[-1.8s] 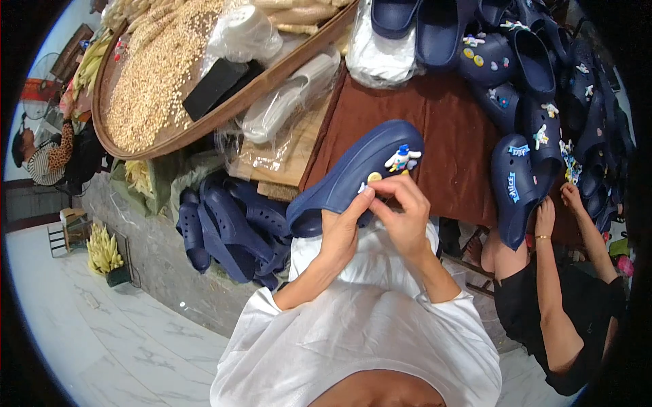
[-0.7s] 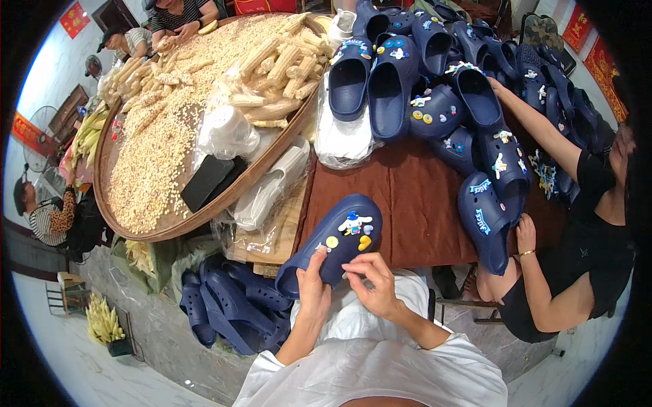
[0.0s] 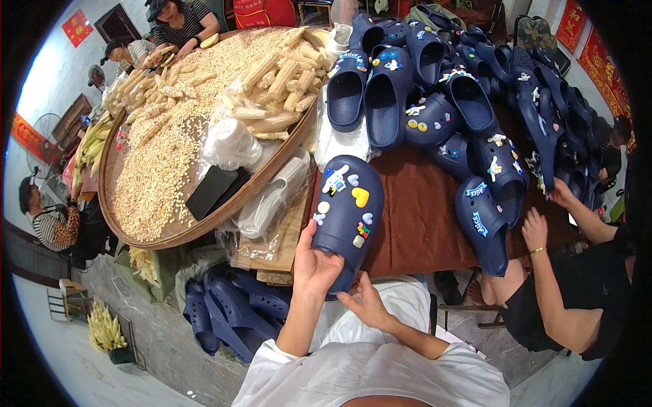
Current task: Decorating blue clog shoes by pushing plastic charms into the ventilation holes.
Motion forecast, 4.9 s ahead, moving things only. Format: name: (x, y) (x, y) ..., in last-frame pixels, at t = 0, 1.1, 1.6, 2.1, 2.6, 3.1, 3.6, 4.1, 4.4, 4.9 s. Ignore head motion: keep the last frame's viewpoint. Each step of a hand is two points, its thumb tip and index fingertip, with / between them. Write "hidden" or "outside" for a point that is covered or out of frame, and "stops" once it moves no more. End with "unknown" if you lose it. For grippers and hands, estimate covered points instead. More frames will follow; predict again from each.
navy clog with dog and heart charms: (346, 219) (423, 85) (430, 87) stops
plain navy clog: hidden (236, 309) (236, 309) (237, 310) (262, 299) (330, 245) (331, 242) (335, 250) stops
left hand: (313, 220)/(328, 213) (323, 293)/(323, 284) (250, 319)/(248, 318) (229, 315)/(234, 319) (233, 315)/(239, 304) (339, 252)/(337, 238) (336, 263)/(338, 251) (354, 209)/(359, 198) (380, 149)/(379, 153) (384, 130)/(395, 139)
right hand: (338, 296)/(349, 274) (445, 98)/(438, 104) (456, 111)/(450, 112) (365, 241)/(361, 236) (365, 244)/(362, 239) (383, 241)/(386, 228) (388, 214)/(394, 197) (399, 145)/(400, 143) (401, 137)/(403, 142) (401, 132)/(410, 140)

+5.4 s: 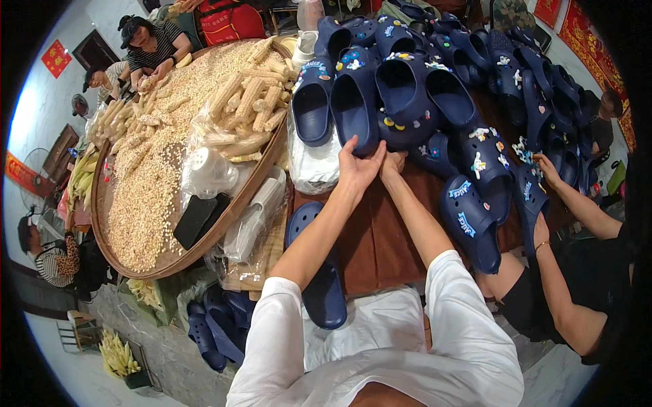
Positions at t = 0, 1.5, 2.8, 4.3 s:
navy clog: (433, 155) (437, 160) (380, 216) (352, 240)
navy clog with two yellow round charms: (409, 124) (418, 134) (399, 140) (401, 144)
left hand: (356, 135)/(367, 137) (399, 128)/(395, 133) (381, 143)/(377, 148) (339, 225)/(329, 221)
right hand: (382, 142)/(399, 149) (370, 166)/(391, 155) (395, 264)/(406, 244) (375, 213)/(381, 215)

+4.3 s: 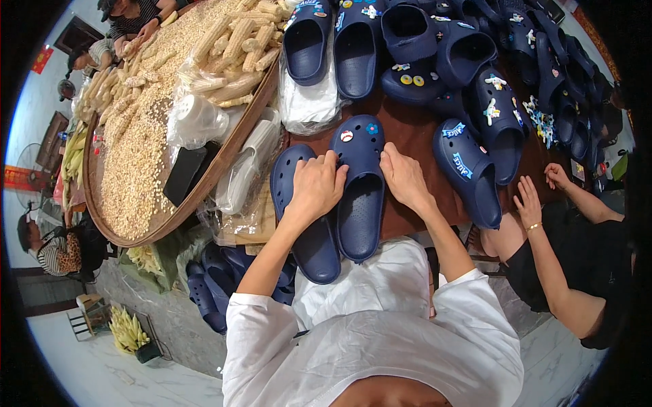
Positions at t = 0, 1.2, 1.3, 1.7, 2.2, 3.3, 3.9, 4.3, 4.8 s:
blue flower charm: hidden hidden hidden hidden (340, 172) (390, 179) stops
left hand: (343, 168)/(332, 163) (335, 175)/(334, 170) (334, 175)/(333, 171) (340, 177)/(335, 167) (333, 174)/(332, 171) (346, 140)/(340, 130) (357, 137)/(334, 130) (353, 135)/(345, 129) (339, 127)/(334, 128)
right hand: (383, 155)/(388, 158) (388, 158)/(387, 159) (382, 160)/(381, 159) (363, 179)/(368, 164) (361, 178)/(368, 164) (394, 156)/(396, 153) (363, 130)/(386, 124) (381, 122)/(388, 123) (394, 146)/(395, 140)

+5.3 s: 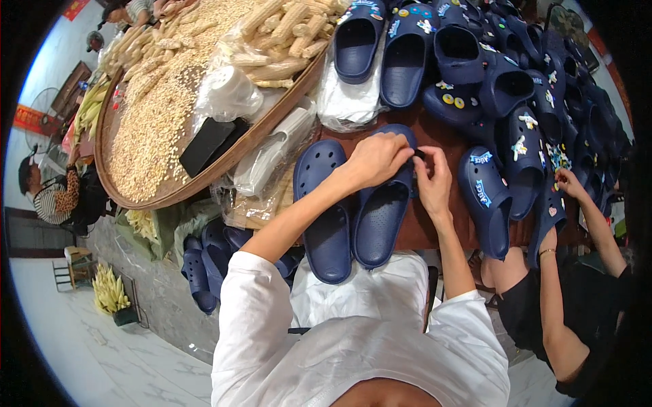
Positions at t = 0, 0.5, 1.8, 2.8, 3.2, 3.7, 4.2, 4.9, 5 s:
plain navy clog: (323, 211) (323, 211) (215, 290) (222, 265) stops
navy clog: (385, 196) (376, 196) (244, 265) (251, 252) stops
navy clog: (548, 216) (548, 216) (548, 216) (548, 216) (548, 216) (548, 216) (444, 183) (410, 198) (400, 202)
pink striped heart charm: (552, 212) (552, 212) (552, 212) (552, 212) (552, 212) (552, 212) (552, 212) (403, 202) (379, 200)
left hand: (409, 151)/(402, 148) (352, 215)/(349, 197) (257, 288)/(231, 287) (257, 267)/(236, 260) (259, 251)/(255, 249) (377, 192)/(383, 179) (373, 194)/(379, 184) (399, 207)/(406, 181) (387, 210)/(392, 186)
right hand: (417, 159)/(420, 151) (417, 193)/(418, 186) (281, 274)/(271, 254) (294, 279)/(288, 275) (347, 229)/(340, 224) (411, 239)/(410, 233) (439, 203)/(453, 193) (397, 215)/(406, 205) (385, 220)/(394, 210)

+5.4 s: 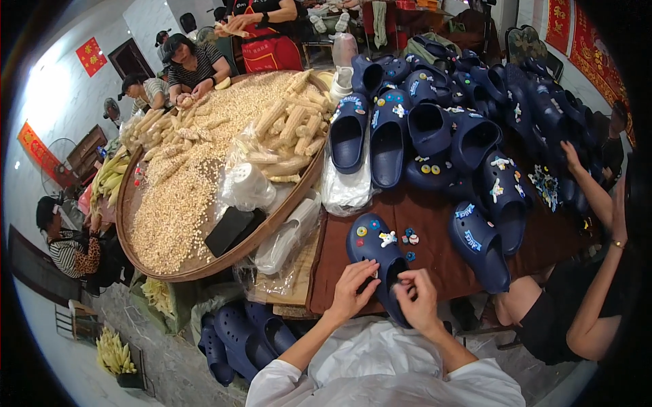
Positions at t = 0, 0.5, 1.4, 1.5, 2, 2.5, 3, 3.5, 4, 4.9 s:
white cartoon dog charm: (388, 238) (388, 238) (388, 238) (388, 238) (388, 238) (388, 236) (386, 236) (402, 245) (410, 246) (410, 246)
left hand: (377, 281)/(377, 264) (378, 280)/(374, 274) (407, 252)/(406, 238) (410, 252)/(409, 235) (345, 239)/(344, 230) (363, 233)/(353, 219) (365, 231)/(358, 221) (354, 225)/(355, 223) (362, 215)/(367, 215) (350, 238)/(349, 230)
right hand: (397, 288)/(402, 277) (406, 270)/(411, 258) (401, 243)/(398, 234) (403, 241)/(400, 234) (423, 241)/(423, 240) (378, 235)/(393, 230) (379, 234)/(393, 230) (405, 233)/(400, 232) (398, 226)/(396, 218) (416, 232)/(418, 226)

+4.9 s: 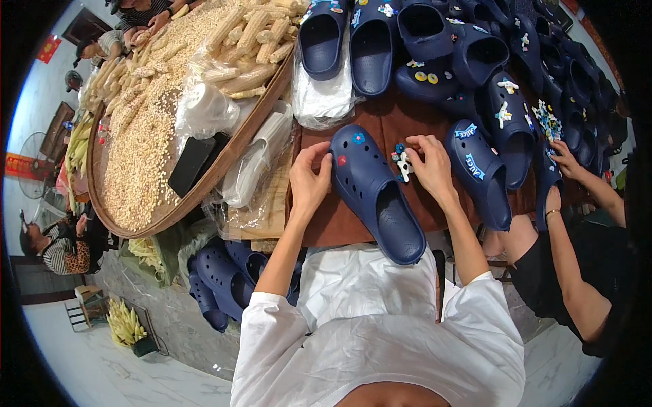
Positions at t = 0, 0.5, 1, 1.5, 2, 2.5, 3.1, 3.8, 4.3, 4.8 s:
navy clog: (376, 193) (379, 195) (374, 192) (377, 194) (372, 196) (372, 197) (371, 195) (375, 199) (371, 197) (307, 196)
small red charm: (342, 160) hidden hidden hidden (343, 159) hidden hidden hidden (419, 165) (408, 205)
left hand: (329, 156)/(328, 145) (348, 164)/(344, 154) (348, 158)/(337, 147) (344, 154)/(334, 143) (350, 163)/(338, 144) (346, 161)/(341, 142) (332, 150)/(335, 145) (369, 155)/(373, 156) (367, 203)/(377, 171) (290, 200)/(303, 170)
right hand: (409, 149)/(411, 142) (351, 150)/(367, 132) (367, 130)/(368, 131) (410, 168)/(414, 156) (395, 195)/(400, 177) (392, 198)/(398, 178) (389, 202)/(399, 178) (378, 168)/(381, 154) (418, 168)/(422, 156) (421, 41)/(418, 52)

